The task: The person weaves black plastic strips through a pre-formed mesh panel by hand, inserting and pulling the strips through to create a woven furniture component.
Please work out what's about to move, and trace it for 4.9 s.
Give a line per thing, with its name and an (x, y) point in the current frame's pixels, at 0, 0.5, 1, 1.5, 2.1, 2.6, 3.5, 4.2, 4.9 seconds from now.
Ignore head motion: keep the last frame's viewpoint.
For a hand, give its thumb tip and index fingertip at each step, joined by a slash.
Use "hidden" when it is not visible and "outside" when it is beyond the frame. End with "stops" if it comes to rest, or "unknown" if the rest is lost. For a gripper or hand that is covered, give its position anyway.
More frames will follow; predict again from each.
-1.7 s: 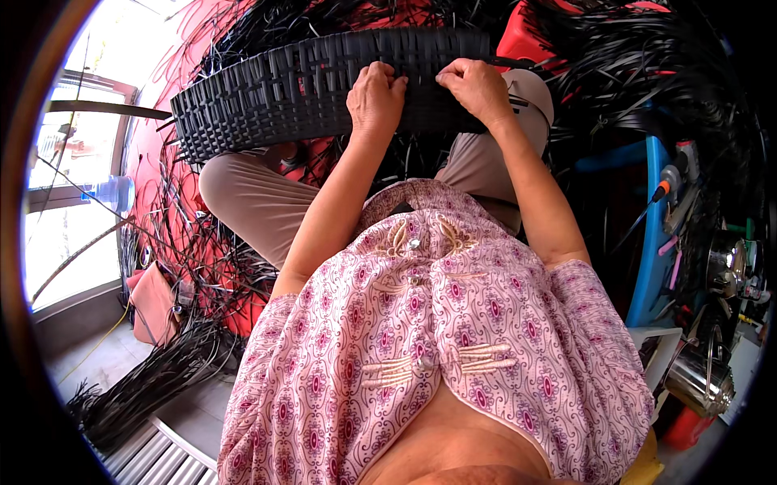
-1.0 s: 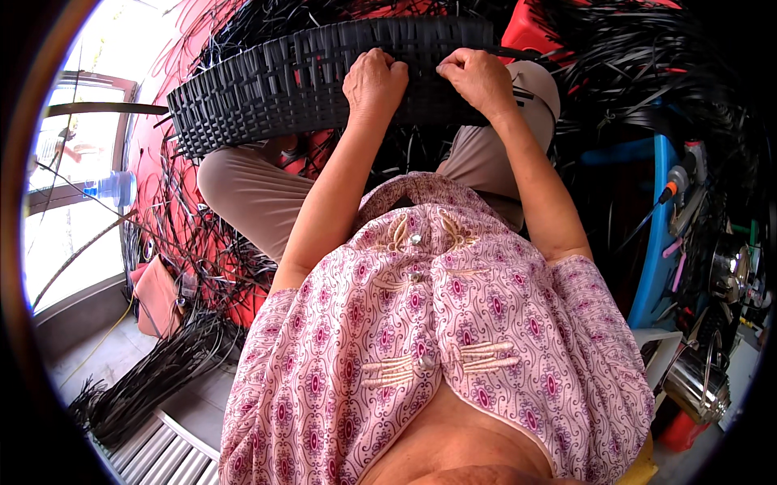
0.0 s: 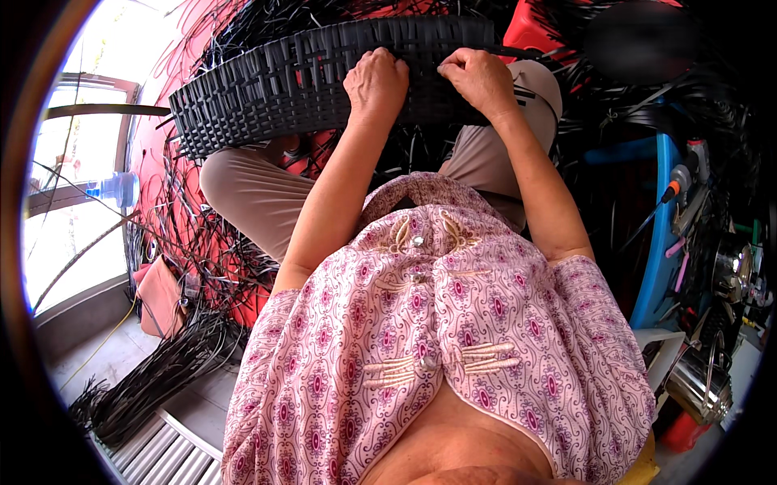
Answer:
black plastic weaving strip: (425, 68) (459, 81) (463, 83) (447, 80) (450, 78) (421, 55) (437, 71) (428, 71) (438, 67)
left hand: (401, 62)/(389, 66) (439, 76)/(426, 70) (436, 73)/(427, 69) (423, 72)/(413, 70) (429, 72)/(422, 62) (411, 48)/(410, 50) (421, 69)/(416, 70) (419, 70)/(414, 70) (427, 75)/(413, 69)
right hand: (444, 67)/(449, 69) (476, 80)/(480, 81) (476, 84)/(481, 84) (466, 81)/(469, 82) (464, 77)/(470, 79) (425, 68)/(426, 50) (444, 69)/(449, 72) (435, 69)/(441, 72) (445, 66)/(445, 70)

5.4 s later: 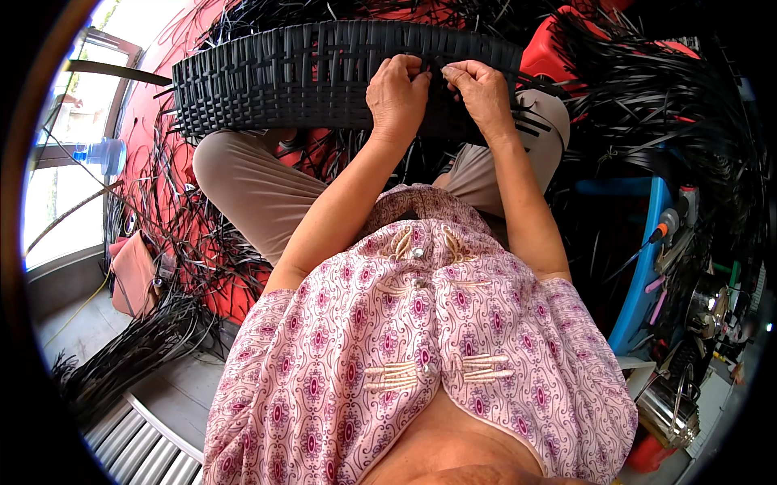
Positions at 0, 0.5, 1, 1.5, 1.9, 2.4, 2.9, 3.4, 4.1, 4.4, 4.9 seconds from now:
black plastic weaving strip: (437, 69) (436, 69) (436, 72) (431, 76) (430, 80) (388, 59) (408, 77) (402, 78) (395, 80) (382, 83) (351, 79)
left hand: (425, 73)/(415, 67) (427, 73)/(418, 65) (430, 78)/(418, 69) (420, 76)/(417, 65) (424, 79)/(417, 73) (372, 67)/(372, 62) (394, 73)/(381, 74) (385, 75)/(380, 74) (384, 77)/(380, 75) (375, 77)/(369, 79) (333, 79)/(329, 83)
right hand: (446, 68)/(443, 71) (444, 69)/(443, 73) (444, 70)/(443, 74) (440, 75)/(448, 77) (435, 77)/(447, 66) (397, 65)/(395, 53) (419, 72)/(425, 77) (410, 74)/(420, 79) (402, 78)/(411, 77) (388, 82)/(399, 68) (361, 89)/(361, 65)

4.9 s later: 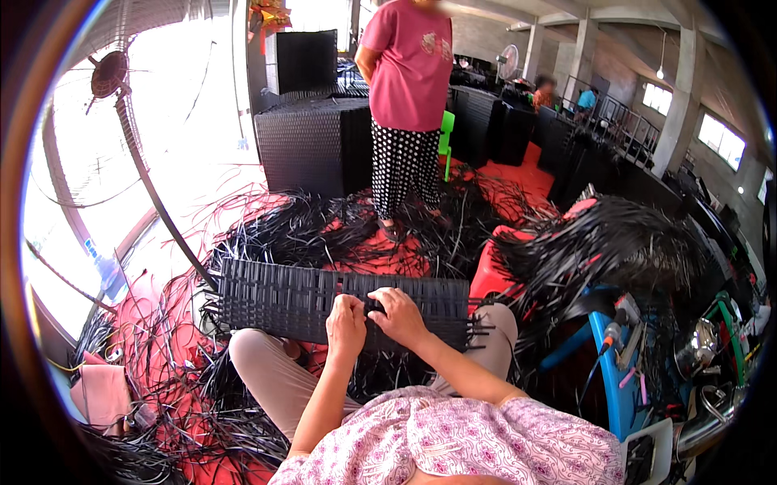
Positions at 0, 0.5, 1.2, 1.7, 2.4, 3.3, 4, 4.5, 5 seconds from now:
black plastic weaving strip: (368, 306) (378, 310) (379, 309) (373, 308) (367, 307) (355, 303) (355, 308) (341, 309) (312, 289)
left hand: (357, 303)/(355, 306) (365, 305)/(363, 305) (371, 309)/(362, 307) (366, 306)/(361, 302) (361, 306)/(357, 305) (343, 304)/(338, 302) (344, 305)/(341, 302) (330, 304)/(329, 307) (298, 284)/(299, 284)
right hand: (373, 313)/(374, 297) (390, 314)/(389, 312) (387, 306)/(389, 308) (379, 306)/(384, 307) (370, 307)/(376, 302) (362, 300)/(364, 305) (363, 305)/(370, 310) (351, 308)/(354, 296) (323, 290)/(323, 291)

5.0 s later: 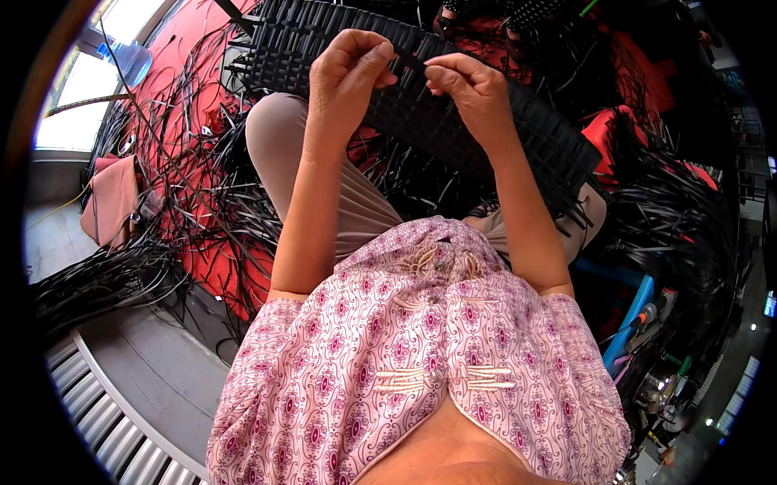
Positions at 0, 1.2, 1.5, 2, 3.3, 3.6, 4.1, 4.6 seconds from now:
black plastic weaving strip: (410, 59) (420, 84) (392, 77) (358, 35) (386, 66) (353, 52) (336, 36) (362, 58)
left hand: (389, 45)/(390, 46) (408, 79)/(402, 75) (376, 64)/(373, 67) (329, 29)/(331, 27) (374, 61)/(372, 61) (322, 44)/(321, 46) (315, 33)/(315, 32) (349, 53)/(343, 52)
right hand: (429, 68)/(425, 67) (430, 84)/(441, 91) (414, 85)/(423, 65) (382, 45)/(383, 49) (392, 67)/(408, 70) (378, 69)/(378, 35) (358, 39)/(363, 46) (377, 54)/(385, 64)

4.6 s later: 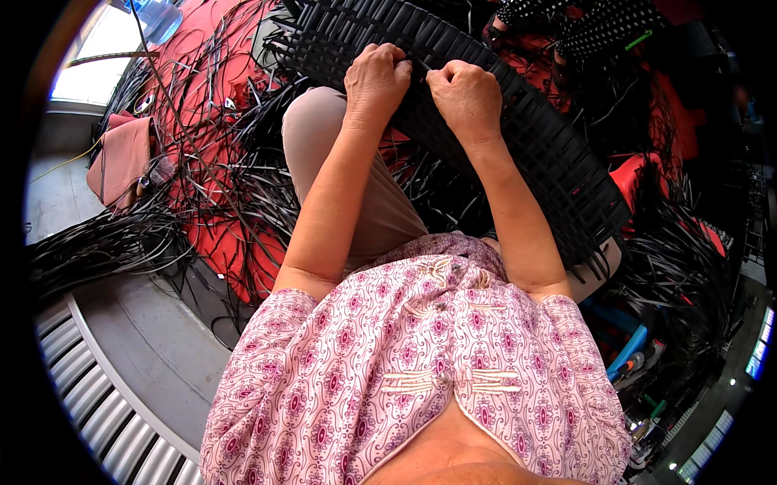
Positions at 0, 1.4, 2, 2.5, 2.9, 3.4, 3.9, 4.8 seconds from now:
black plastic weaving strip: (420, 70) (337, 20) (396, 53) (392, 53) (390, 49) (389, 50) (377, 48) (366, 25)
left hand: (406, 61)/(399, 57) (311, 18)/(308, 17) (385, 51)/(372, 44) (375, 49)/(371, 42) (376, 48)/(373, 43) (372, 49)/(369, 42) (366, 40)/(363, 42) (346, 27)/(340, 22)
right hand: (440, 71)/(445, 83) (365, 35)/(364, 20) (409, 52)/(420, 61) (410, 56)/(419, 63) (406, 53)/(418, 61) (404, 52)/(417, 61) (387, 55)/(403, 47) (379, 23)/(393, 35)

